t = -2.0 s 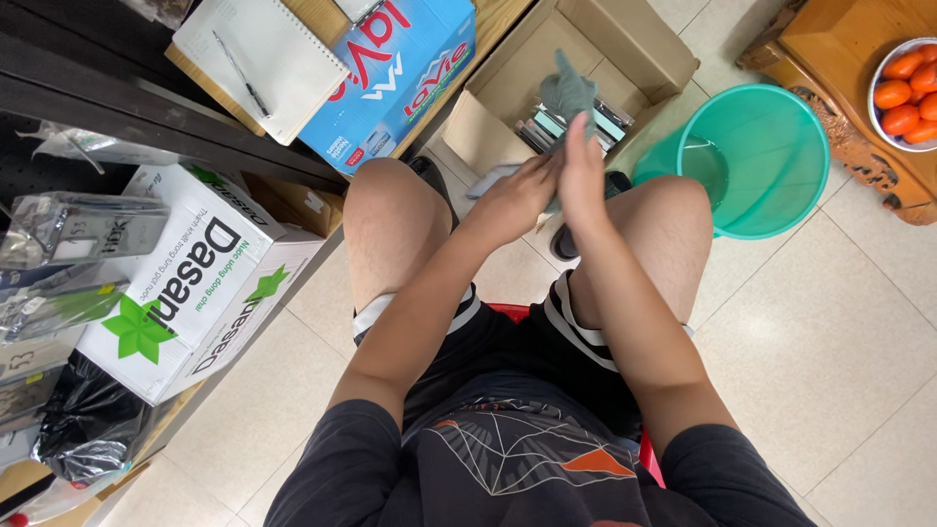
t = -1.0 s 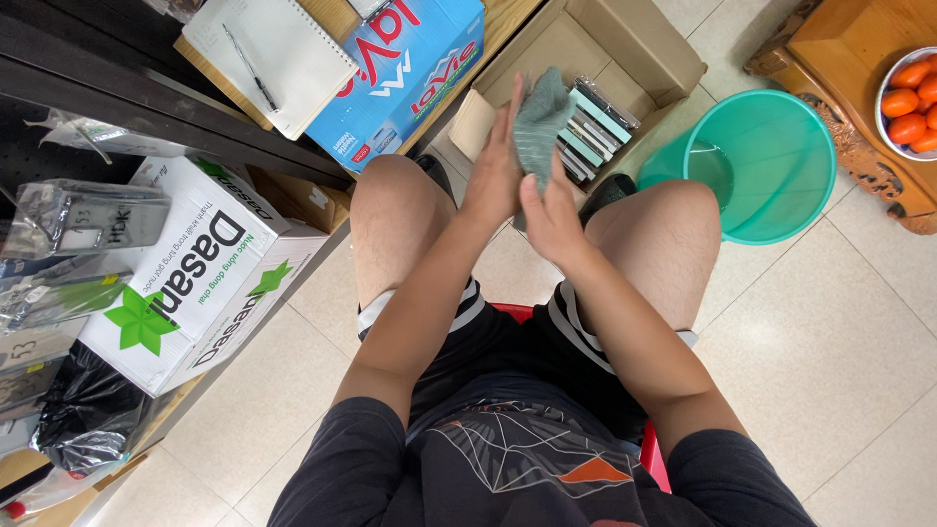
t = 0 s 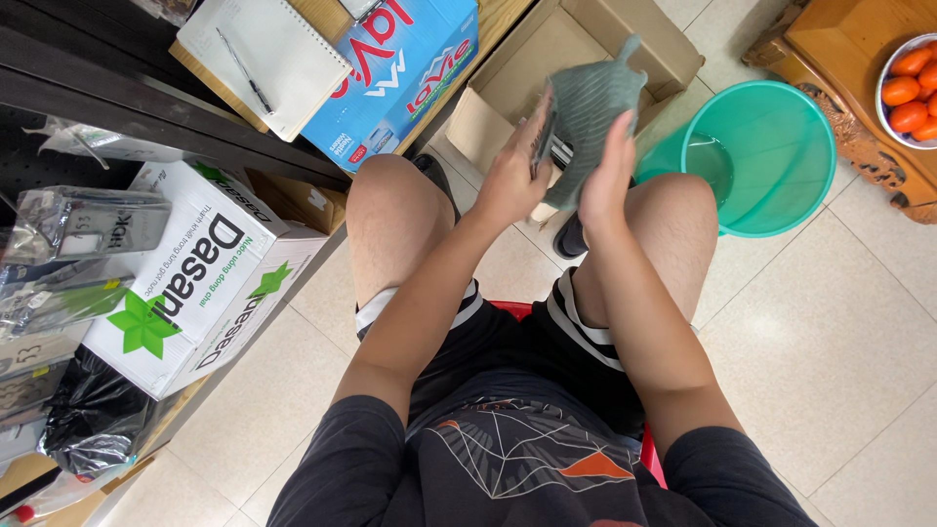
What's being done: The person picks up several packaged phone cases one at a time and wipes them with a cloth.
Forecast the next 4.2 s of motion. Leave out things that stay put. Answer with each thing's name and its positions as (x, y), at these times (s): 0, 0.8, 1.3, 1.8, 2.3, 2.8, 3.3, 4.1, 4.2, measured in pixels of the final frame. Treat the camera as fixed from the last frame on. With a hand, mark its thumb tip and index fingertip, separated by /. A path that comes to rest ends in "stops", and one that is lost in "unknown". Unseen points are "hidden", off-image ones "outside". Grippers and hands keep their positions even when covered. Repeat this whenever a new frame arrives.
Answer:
phone case in clear plastic bag: (543, 136) (556, 150) (512, 127) (538, 147) (484, 104) (538, 132) (545, 144) (494, 89) (484, 83)
grey-green cloth: (590, 117) (616, 108) (546, 155) (601, 102) (573, 117) (583, 122) (636, 80) (578, 113) (576, 113)
left hand: (540, 163)/(546, 93) (559, 162)/(578, 117) (514, 106)/(471, 62) (542, 146)/(503, 65) (440, 75)/(446, 80) (545, 130)/(526, 108) (552, 144)/(534, 130) (500, 95)/(483, 72) (484, 88)/(464, 77)
right hand: (629, 113)/(588, 95) (672, 93)/(630, 70) (570, 130)/(538, 111) (598, 116)/(596, 101) (557, 139)/(554, 157) (559, 133)/(550, 114) (628, 98)/(636, 74) (598, 126)/(593, 105) (594, 128)/(592, 108)

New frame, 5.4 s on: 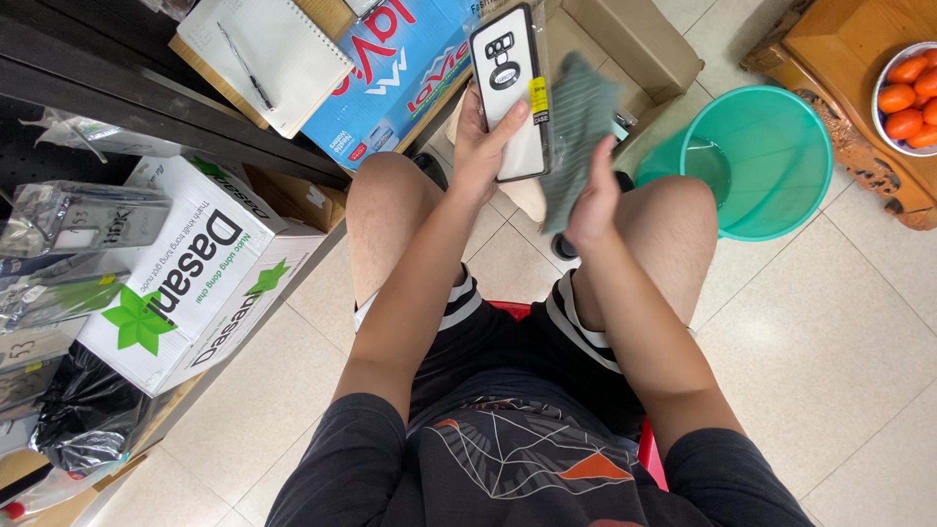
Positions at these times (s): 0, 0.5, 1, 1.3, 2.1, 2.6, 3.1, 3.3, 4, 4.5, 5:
phone case in clear plastic bag: (511, 94) (552, 125) (584, 160) (572, 184) (580, 175) (561, 202) (551, 185) (547, 179) (534, 158) (532, 144) (531, 130)
grey-green cloth: (577, 135) (600, 123) (653, 83) (657, 89) (646, 86) (613, 93) (558, 111) (582, 109) (599, 117) (577, 103) (548, 126)
left hand: (523, 108)/(501, 80) (569, 152)/(537, 120) (586, 219)/(570, 157) (557, 236)/(561, 173) (580, 198)/(563, 178) (577, 175)/(587, 124) (558, 182)/(559, 141) (564, 191)/(583, 159) (543, 165)/(546, 103) (550, 207)/(578, 182) (544, 158)/(518, 80)
right hand: (608, 134)/(563, 102) (589, 145)/(580, 120) (674, 102)/(672, 80) (698, 103)/(698, 90) (682, 108)/(686, 91) (668, 111)/(650, 78) (549, 151)/(573, 116) (581, 131)/(595, 99) (600, 143)/(584, 136) (613, 123)/(608, 120) (589, 123)/(552, 111)

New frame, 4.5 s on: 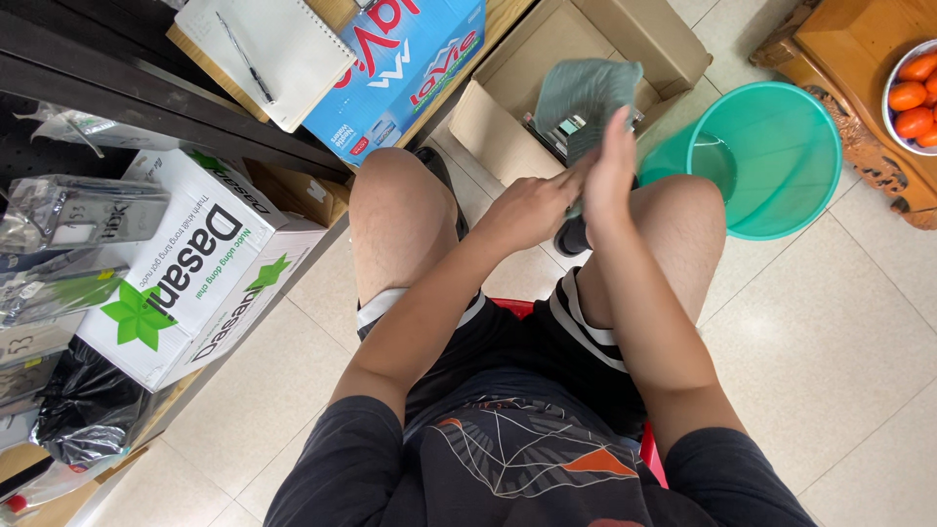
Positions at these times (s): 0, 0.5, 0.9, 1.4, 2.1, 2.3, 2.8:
phone case in clear plastic bag: (540, 142) (538, 128) hidden hidden (499, 91) (516, 79) (408, 29)
grey-green cloth: (586, 100) (556, 124) (561, 111) (621, 94) (513, 175) (547, 170) (552, 142)
left hand: (556, 206)/(585, 181) (551, 156)/(527, 76) (572, 196)/(562, 117) (550, 203)/(608, 156) (473, 87)/(462, 70) (523, 122)/(501, 85) (394, 39)/(376, 33)
right hand: (622, 121)/(616, 117) (599, 122)/(561, 108) (561, 143)/(568, 105) (651, 97)/(653, 98) (539, 138)/(540, 126) (556, 126)/(559, 116) (568, 125)/(561, 139)

